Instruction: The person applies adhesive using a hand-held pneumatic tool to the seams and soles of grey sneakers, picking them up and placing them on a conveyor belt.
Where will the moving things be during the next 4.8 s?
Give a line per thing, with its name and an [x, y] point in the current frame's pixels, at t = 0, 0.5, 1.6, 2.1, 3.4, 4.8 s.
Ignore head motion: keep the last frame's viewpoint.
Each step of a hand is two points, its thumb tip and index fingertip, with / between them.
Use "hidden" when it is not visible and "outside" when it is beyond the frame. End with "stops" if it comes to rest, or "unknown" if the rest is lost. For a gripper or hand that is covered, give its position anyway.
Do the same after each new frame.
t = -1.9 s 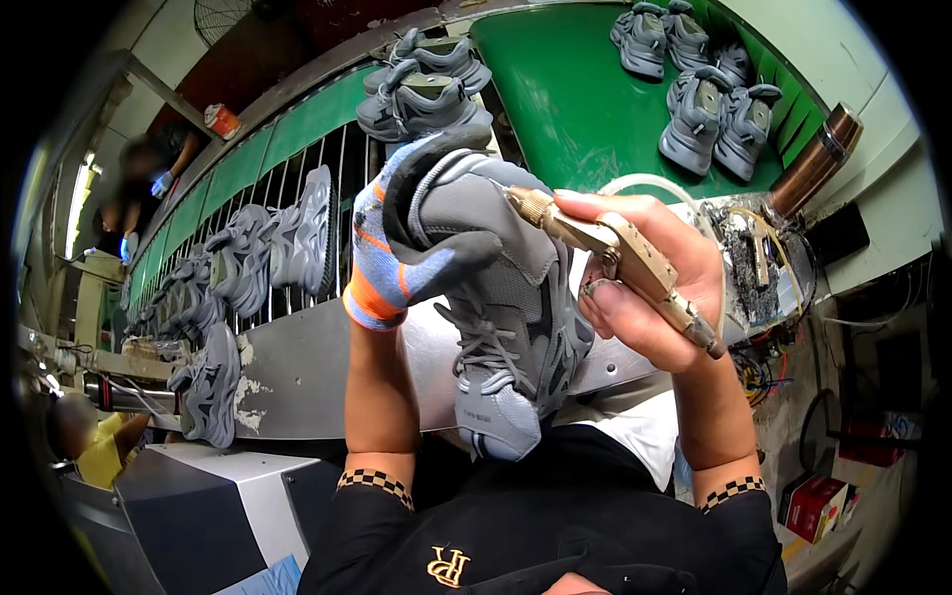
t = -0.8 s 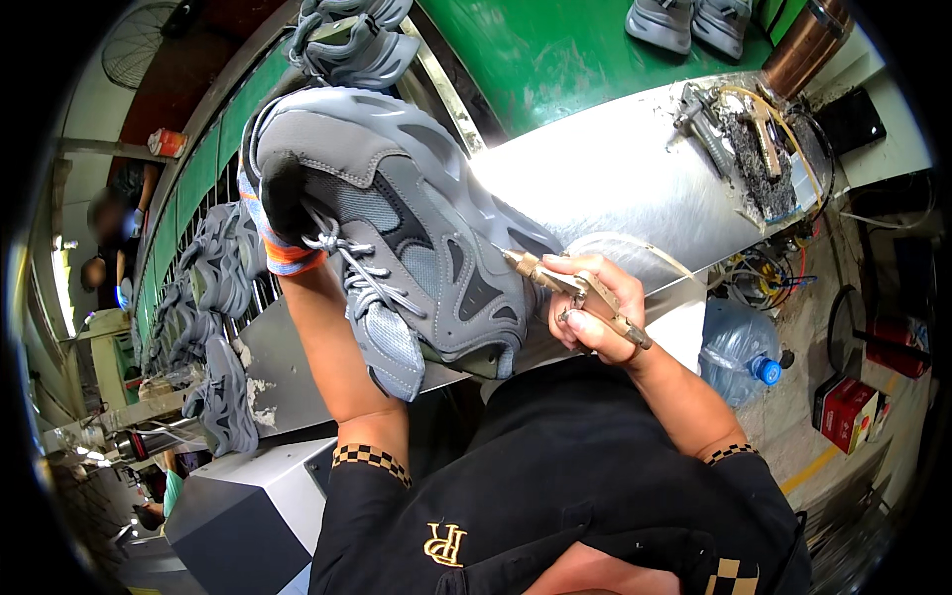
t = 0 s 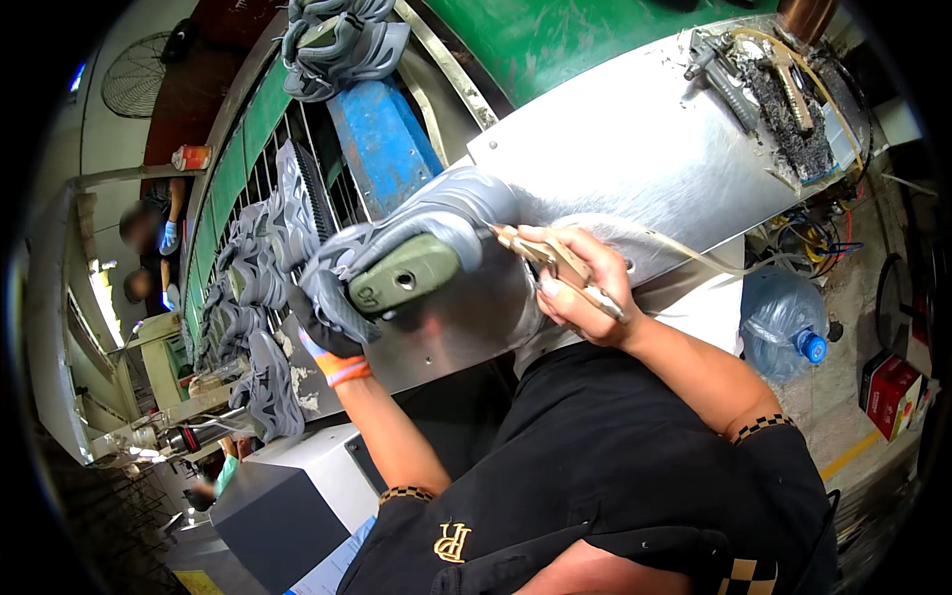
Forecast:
brass pneumatic glue gun: [558, 265] [512, 274] [568, 286] [524, 238] [648, 322] [746, 187]
grey sneaker: [409, 253] [416, 288] [438, 278] [441, 275] [462, 277] outside
left hand: [296, 291]/[318, 267] [383, 387]/[409, 365] [439, 357]/[509, 340] [446, 357]/[512, 341] [521, 261]/[615, 263] outside
right hand: [550, 284]/[525, 237] [500, 291]/[480, 248] [555, 308]/[530, 269] [518, 250]/[484, 207] [633, 331]/[626, 274] [734, 204]/[749, 157]

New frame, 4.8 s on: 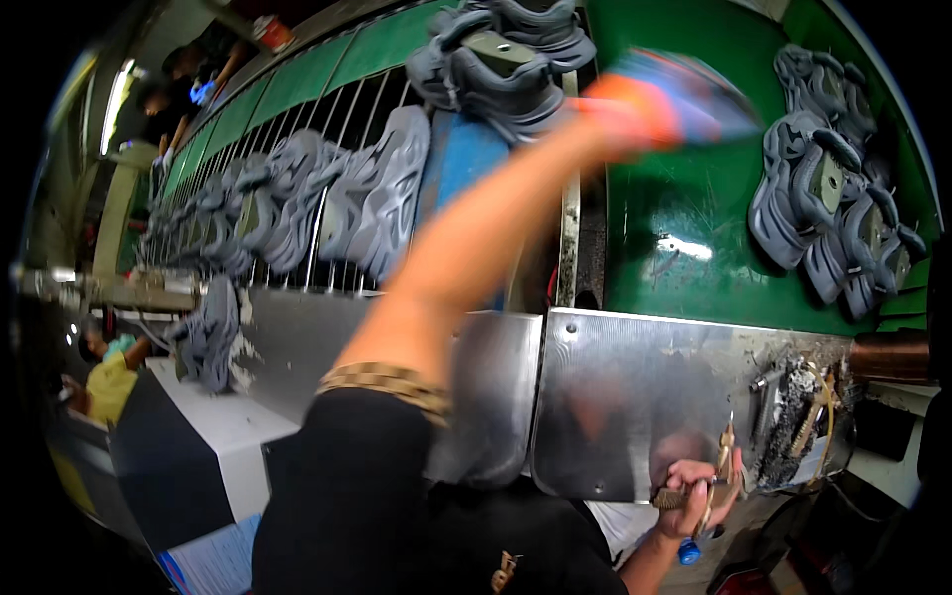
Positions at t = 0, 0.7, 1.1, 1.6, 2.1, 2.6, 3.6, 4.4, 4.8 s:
brass pneumatic glue gun: [720, 473] [717, 458] [732, 491] [652, 559] [567, 571] [591, 488] [577, 486] [565, 471] [520, 436]
grey sneaker: [379, 193] [316, 280] [371, 351] [468, 452] [479, 405] [472, 368] [468, 336] [426, 319] [395, 329]
left hand: [739, 157]/[722, 128] [299, 310]/[297, 237] [391, 386]/[430, 361] [409, 507]/[363, 442] [440, 439]/[436, 263] [412, 335]/[432, 181] [398, 233]/[423, 156] [325, 251]/[348, 224] [313, 395]/[340, 383]
right hand: [703, 484]/[739, 447] [705, 464]/[735, 427] [724, 484]/[755, 451] [626, 569]/[664, 514] [526, 582]/[527, 484] [565, 501]/[592, 437] [559, 492]/[572, 448] [548, 478]/[558, 433] [504, 440]/[513, 396]

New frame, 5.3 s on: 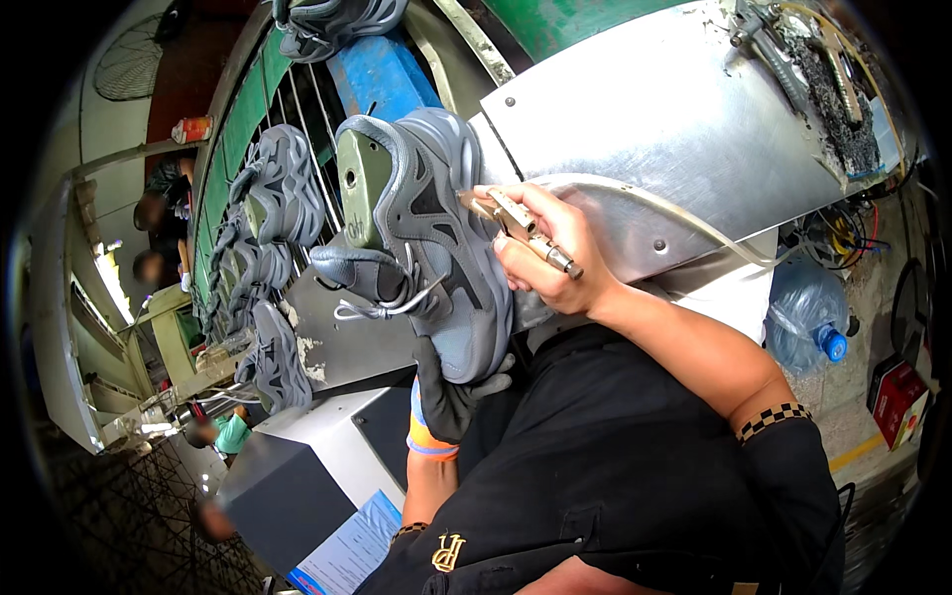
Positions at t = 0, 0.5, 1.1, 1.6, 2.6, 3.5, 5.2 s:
brass pneumatic glue gun: [521, 226] [597, 288] [674, 285] [701, 191] [795, 169] [783, 143] [604, 212]
grey sneaker: [424, 238] [438, 244] [452, 242] [446, 231] hidden hidden hidden
grey sneaker: [283, 186] [283, 186] [283, 186] [283, 186] [283, 186] [269, 219] [437, 179]
left hand: [415, 339]/[472, 322] [444, 317]/[528, 294] [495, 248]/[634, 254] [550, 355]/[546, 248] unknown
right hand: [505, 245]/[483, 205] [584, 309]/[553, 268] [644, 311]/[629, 255] [685, 208]/[673, 166] [792, 193]/[801, 148] [776, 163]/[780, 104] [589, 249]/[549, 155]

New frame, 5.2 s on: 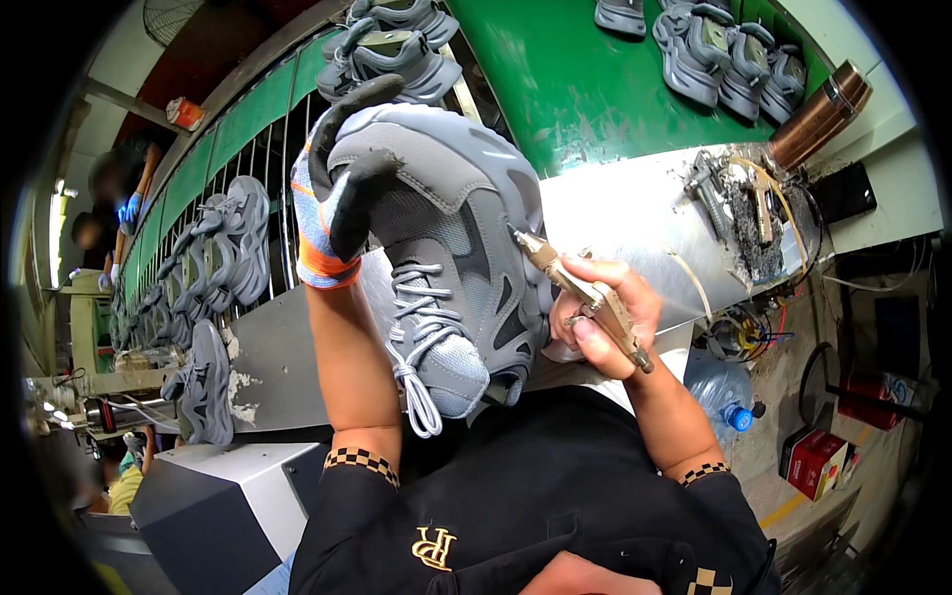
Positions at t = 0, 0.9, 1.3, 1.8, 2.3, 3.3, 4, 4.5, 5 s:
brass pneumatic glue gun: [592, 297] [578, 338] [580, 331] [542, 313] [514, 318] [585, 357] [609, 361] [721, 270] [705, 271]
grey sneaker: [454, 253] [436, 265] [417, 269] [386, 279] [391, 322] [416, 308] [442, 308] [445, 306] [579, 83]
left hand: [386, 159]/[378, 91] [324, 177]/[340, 133] [314, 186]/[330, 147] [278, 294]/[300, 274] [368, 407]/[404, 399] [457, 367]/[516, 377] [496, 295]/[598, 318] [331, 368]/[298, 308] [548, 84]/[545, 78]
right hand: [576, 322]/[566, 255] [563, 354]/[550, 305] [566, 348]/[550, 301] [531, 326]/[519, 281] [503, 329]/[493, 285] [576, 371]/[552, 341] [593, 371]/[595, 322] [703, 274]/[701, 240] [698, 278]/[701, 239]

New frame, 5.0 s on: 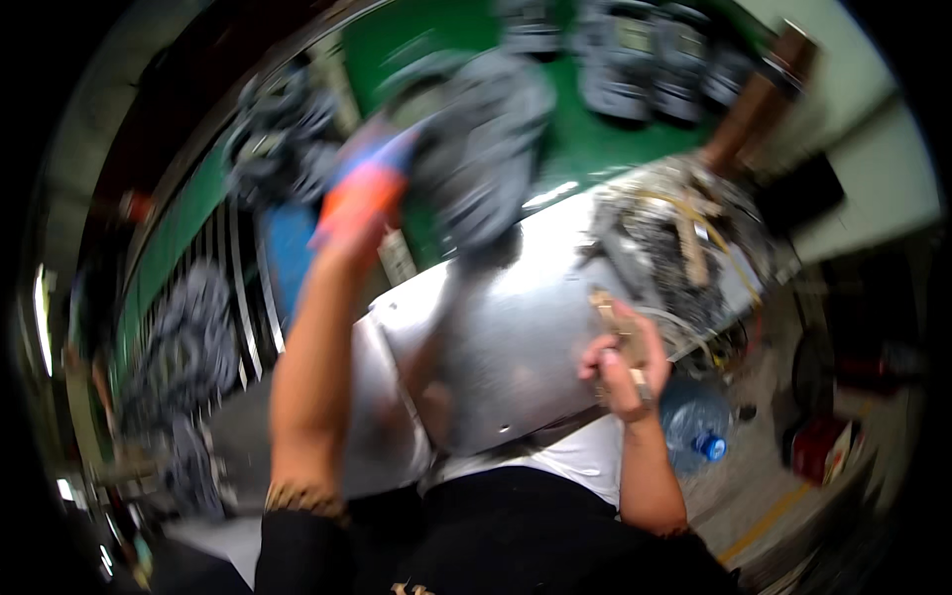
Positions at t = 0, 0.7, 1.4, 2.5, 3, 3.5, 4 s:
brass pneumatic glue gun: [622, 342] [665, 331] [701, 364] [332, 409] [450, 411] [456, 425] [462, 428]
grey sneaker: [469, 141] [496, 128] [537, 110] stops
grey sneaker: [196, 327] [209, 328] [369, 400] [262, 440] [270, 415] [298, 387] [311, 370]
left hand: [418, 163]/[422, 151] [196, 311]/[185, 299] [450, 491]/[477, 451] [259, 373]/[221, 265] [240, 317]/[235, 228] [214, 275]/[239, 222] [217, 279]/[234, 235]
right hand: [611, 353]/[617, 303] [651, 336]/[664, 283] [684, 357]/[695, 314] [336, 443]/[280, 346] [437, 440]/[426, 358] [450, 442]/[428, 395] [450, 442]/[435, 393]

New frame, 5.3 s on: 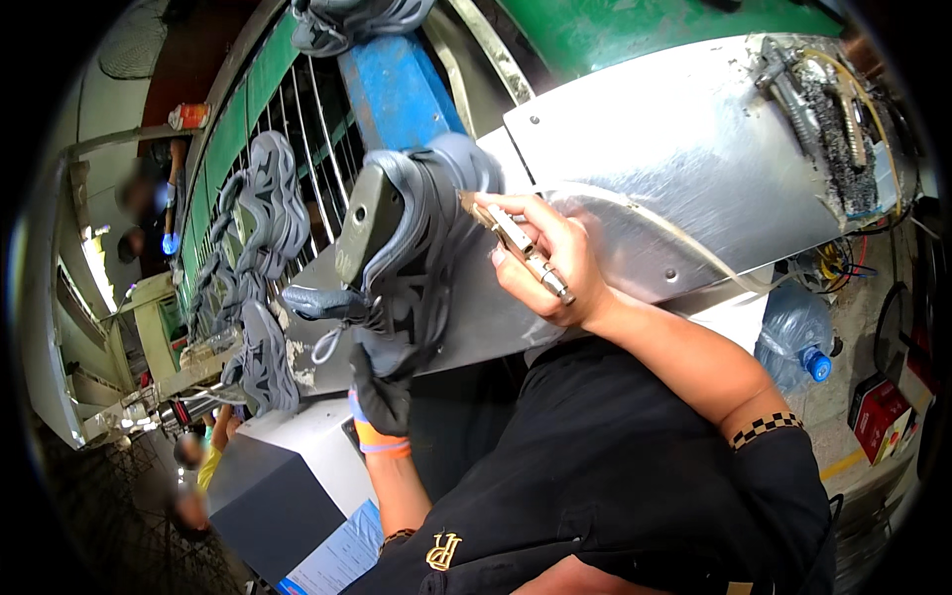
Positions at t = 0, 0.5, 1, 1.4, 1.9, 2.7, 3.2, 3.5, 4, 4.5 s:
brass pneumatic glue gun: [516, 242] [511, 251] [589, 306] [650, 301] [633, 289] [802, 189] [812, 198] [820, 207] [825, 193] [770, 334]
grey sneaker: [399, 253] [418, 263] [430, 258] [444, 267] [442, 261] [431, 245] hidden outside stops
grey sneaker: [357, 21] [357, 21] [357, 21] [357, 21] [357, 21] [357, 21] [357, 21] [357, 21] outside [442, 306]
left hand: [360, 355]/[365, 328] [422, 364]/[459, 336] [449, 329]/[527, 309] [497, 294]/[606, 297] [546, 249]/[627, 245] [378, 333]/[334, 276] unknown
right hand: [504, 258]/[485, 206] [497, 272]/[477, 231] [578, 331]/[548, 289] [629, 328]/[606, 293] [625, 305]/[615, 246] [795, 196]/[789, 144] [804, 209]/[805, 165] [819, 224]/[827, 188] [820, 195]/[828, 157] [752, 356]/[755, 272]

